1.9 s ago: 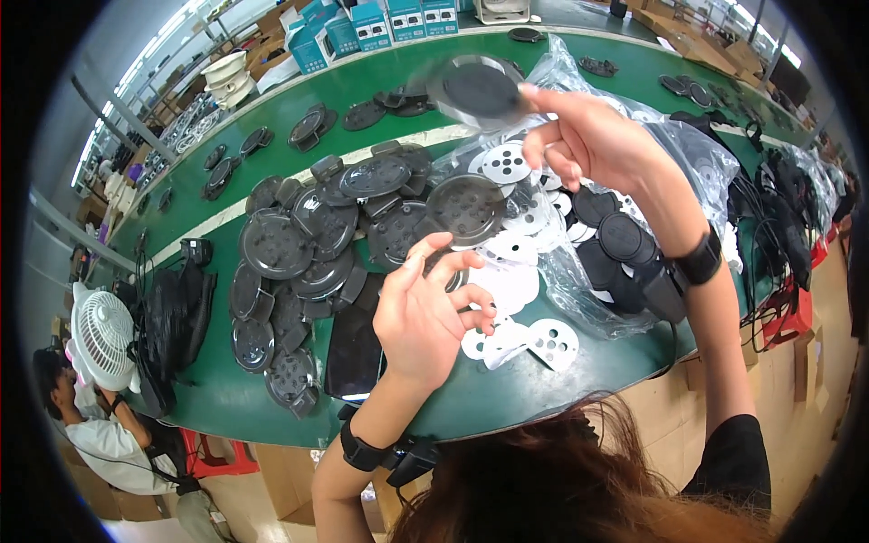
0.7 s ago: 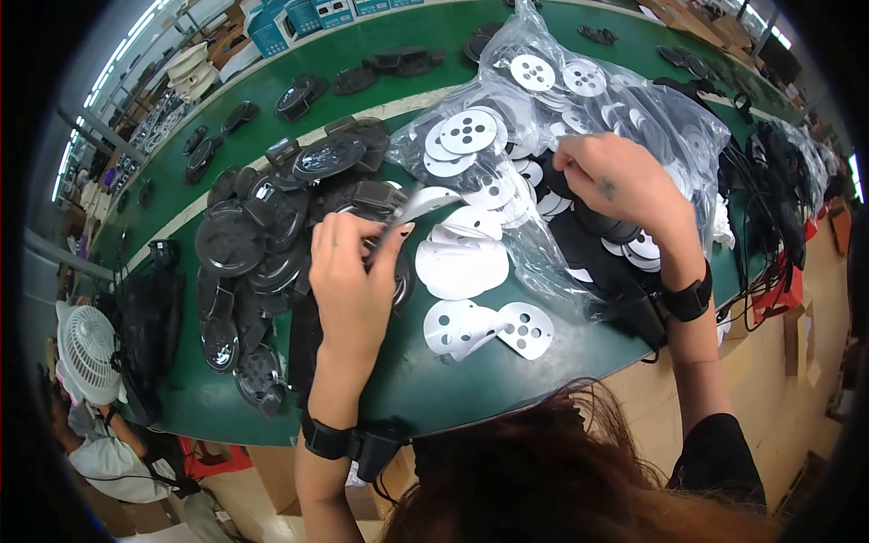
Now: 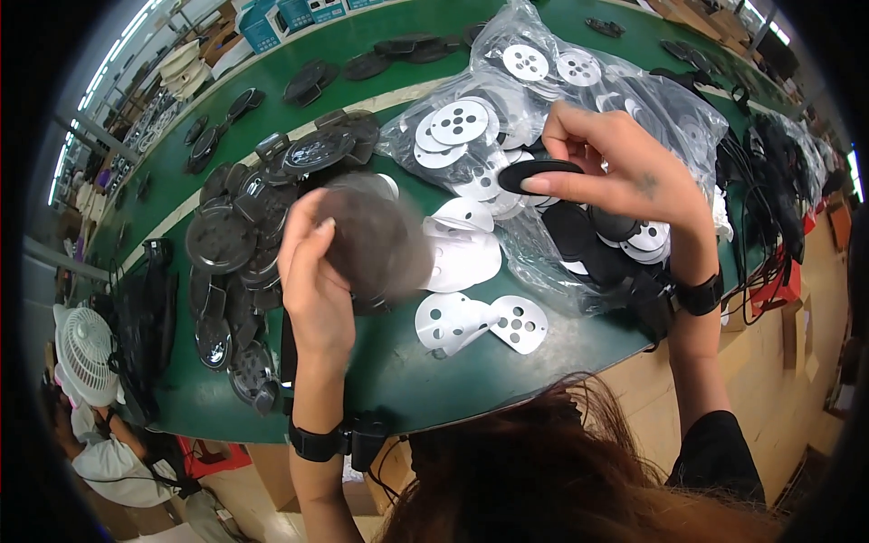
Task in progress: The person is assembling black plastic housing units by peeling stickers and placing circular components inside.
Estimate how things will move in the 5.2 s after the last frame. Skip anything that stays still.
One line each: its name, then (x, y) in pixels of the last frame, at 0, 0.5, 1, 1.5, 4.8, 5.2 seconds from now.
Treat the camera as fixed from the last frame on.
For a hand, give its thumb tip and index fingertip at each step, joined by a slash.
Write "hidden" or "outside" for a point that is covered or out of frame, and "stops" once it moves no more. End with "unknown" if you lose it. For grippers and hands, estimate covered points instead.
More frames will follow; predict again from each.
smoky round plastic housing: (369, 240) (416, 348) (433, 351) (448, 353) (361, 287) (364, 315)
round black adhesive pad: (539, 176) (438, 227) (436, 223) (439, 220) (341, 180) (352, 172)
left hand: (307, 218)/(336, 199) (390, 241)/(424, 272) (407, 246)/(429, 275) (442, 256)/(459, 271) (316, 217)/(361, 212) (313, 222)/(351, 233)
right hand: (543, 200)/(573, 166) (503, 255)/(476, 242) (484, 257)/(475, 236) (486, 251)/(473, 237) unknown

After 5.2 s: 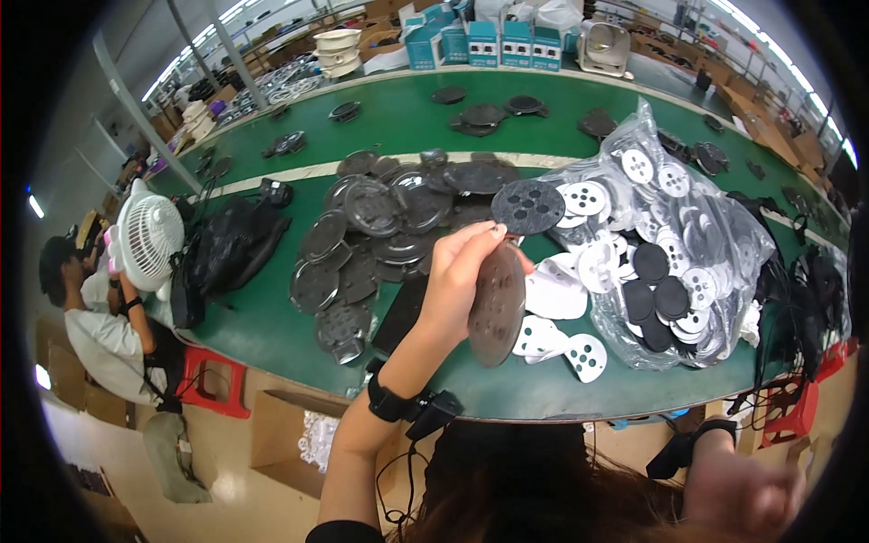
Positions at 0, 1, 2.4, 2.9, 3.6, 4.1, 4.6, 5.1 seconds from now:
smoky round plastic housing: (497, 304) (511, 343) (558, 259) (570, 281) (573, 298) (573, 303) (569, 287) (568, 278)
round black adhesive pad: (528, 206) (587, 247) (630, 247) (605, 268) (583, 285) (581, 289) (572, 283) (569, 276)
left hand: (491, 227)/(509, 246) (546, 284)/(590, 285) (506, 244)/(520, 234) (526, 257)/(540, 263) (541, 266)/(560, 272) (536, 266)/(559, 278) (533, 255)/(550, 263) (552, 292)/(540, 231)

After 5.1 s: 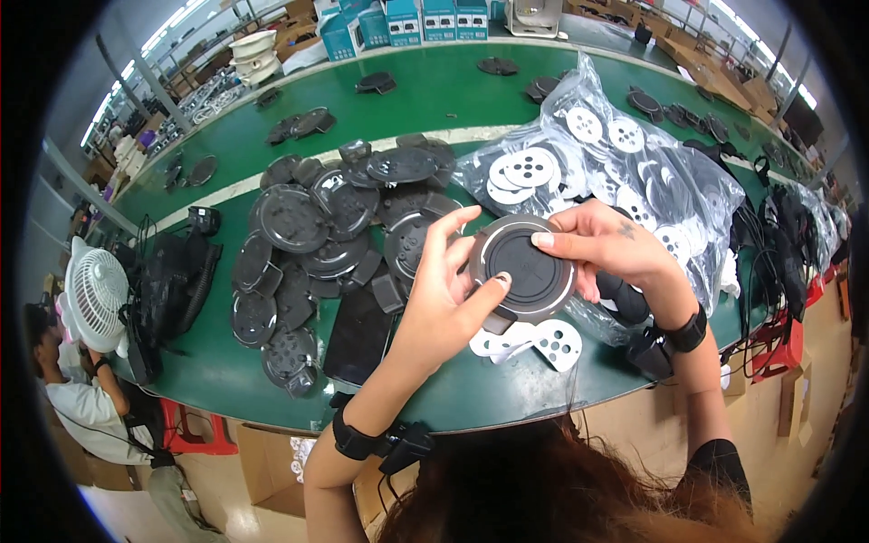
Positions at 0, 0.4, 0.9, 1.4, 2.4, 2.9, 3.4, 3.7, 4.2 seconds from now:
smoky round plastic housing: (523, 267) (462, 89) (502, 61) (502, 61) (502, 61) (502, 61) hidden hidden hidden
round black adhesive pad: (523, 265) (462, 89) (502, 59) (502, 59) (502, 59) (502, 59) hidden hidden hidden
smoky round plastic housing: (418, 243) (427, 236) (426, 246) (420, 231) (492, 366) (499, 357) (500, 352) (503, 351) (485, 349)
round black adhesive pad: hidden hidden (603, 214) (614, 191) (528, 240) (524, 247) (515, 253) (518, 257) (509, 242)
white perforated sticker backing: hidden hidden hidden hidden (524, 241) (520, 248) (511, 253) (513, 255) (564, 189)
left hand: (508, 279)/(483, 211) (454, 250)/(432, 202) (443, 266)/(417, 210) (426, 247)/(406, 184) (499, 271)/(523, 268) (509, 272)/(520, 277) (509, 281)/(508, 292) (511, 280)/(510, 290) (478, 268)/(490, 284)
right hand: (542, 227)/(545, 256) (555, 94)/(531, 128) (601, 230)/(599, 203) (609, 178)/(611, 174) (567, 281)/(543, 260) (551, 287)/(545, 272) (542, 294)/(538, 279) (546, 287)/(547, 276) (603, 193)/(600, 193)

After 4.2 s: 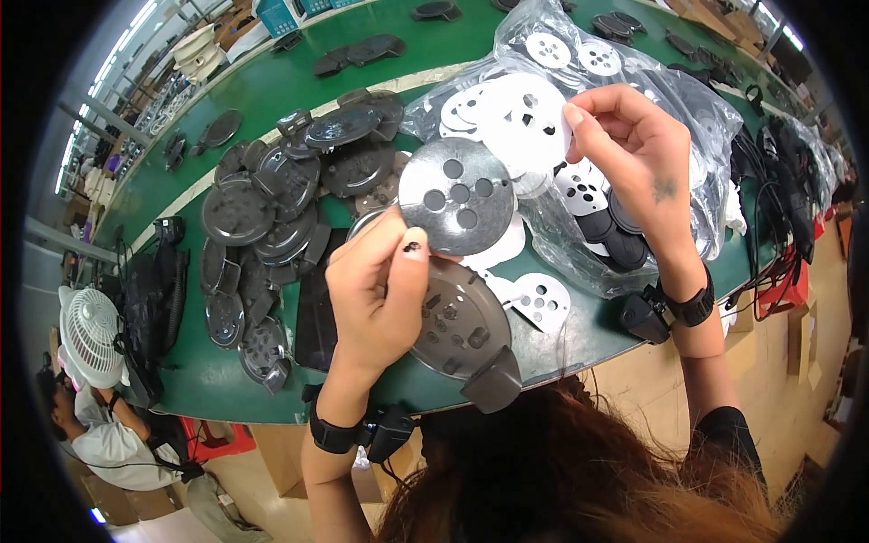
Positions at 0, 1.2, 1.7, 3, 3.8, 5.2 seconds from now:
smoky round plastic housing: (455, 320) (453, 341) (453, 246) (447, 302) (460, 301) (455, 305)
round black adhesive pad: (456, 195) (522, 148) (572, 102) (481, 263) (480, 264) (492, 271)
white perforated sticker backing: (524, 122) (401, 189) stops
left hand: (420, 234)/(441, 249) (447, 217)/(493, 252) (395, 200)/(425, 192) (376, 232)/(424, 215) (400, 234)/(426, 217) (398, 235)/(434, 220)
right hand: (571, 121)/(570, 121) (541, 187)/(520, 107) (599, 104)/(560, 71) (495, 240)/(483, 235) (500, 248)/(492, 240) (502, 246)/(496, 246)

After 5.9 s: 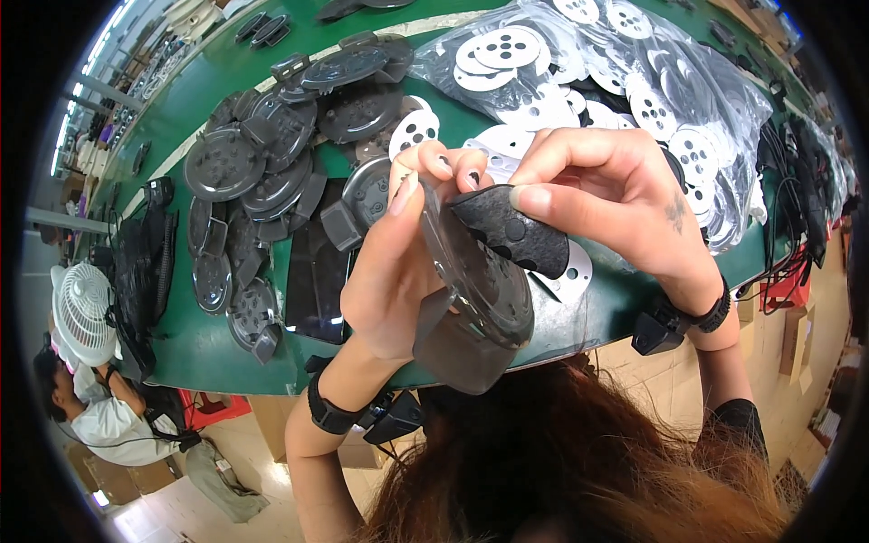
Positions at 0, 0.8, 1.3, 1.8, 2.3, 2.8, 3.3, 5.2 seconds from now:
smoky round plastic housing: (475, 269) (473, 268) (472, 267) (465, 257) (459, 257) (458, 231) (532, 165) outside
round black adhesive pad: (513, 229) (503, 228) (504, 228) (492, 227) (480, 232) (470, 227) (536, 167) outside
smoky round plastic housing: (344, 68) (344, 68) (344, 68) (344, 68) (344, 68) (344, 68) (344, 68) (388, 74)
right hand: (527, 200)/(517, 202) (537, 211)/(521, 205) (541, 216)/(528, 204) (528, 217)/(519, 208) (519, 233)/(514, 224) (478, 301)/(481, 158) (540, 161)/(579, 147) (607, 155)/(603, 124)

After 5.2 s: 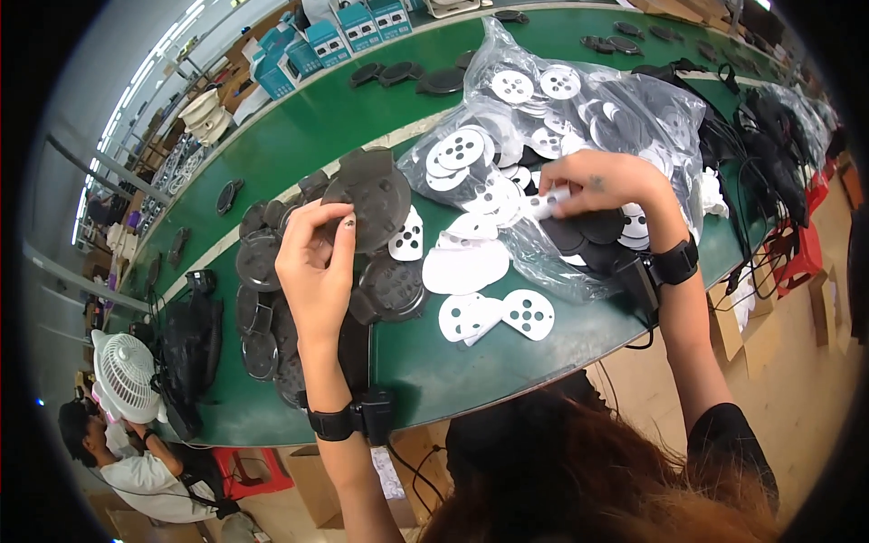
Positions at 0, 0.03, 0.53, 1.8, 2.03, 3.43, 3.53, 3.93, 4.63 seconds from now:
smoky round plastic housing: (367, 206) (366, 208) (386, 241) (397, 363) (415, 365) (429, 364) (432, 364) (428, 367) (441, 374)
round pad with white perforated backing: (546, 204) (544, 195) hidden (439, 227) (442, 229) (452, 244) (454, 242) (446, 241) (458, 237)
left hand: (345, 224)/(340, 207) (347, 226)/(343, 211) (355, 238)/(338, 213) (423, 261)/(450, 253) (426, 258)/(450, 246) (424, 248)/(451, 278) (433, 250)/(456, 276) (450, 264)/(456, 274) (458, 273)/(462, 277)
right hand: (551, 214)/(546, 188) (545, 205)/(543, 184) (518, 198)/(501, 150) (482, 255)/(463, 226) (483, 249)/(469, 226) (470, 278)/(477, 265) (474, 272)/(479, 264) (479, 265)/(479, 249) (484, 271)/(494, 256)

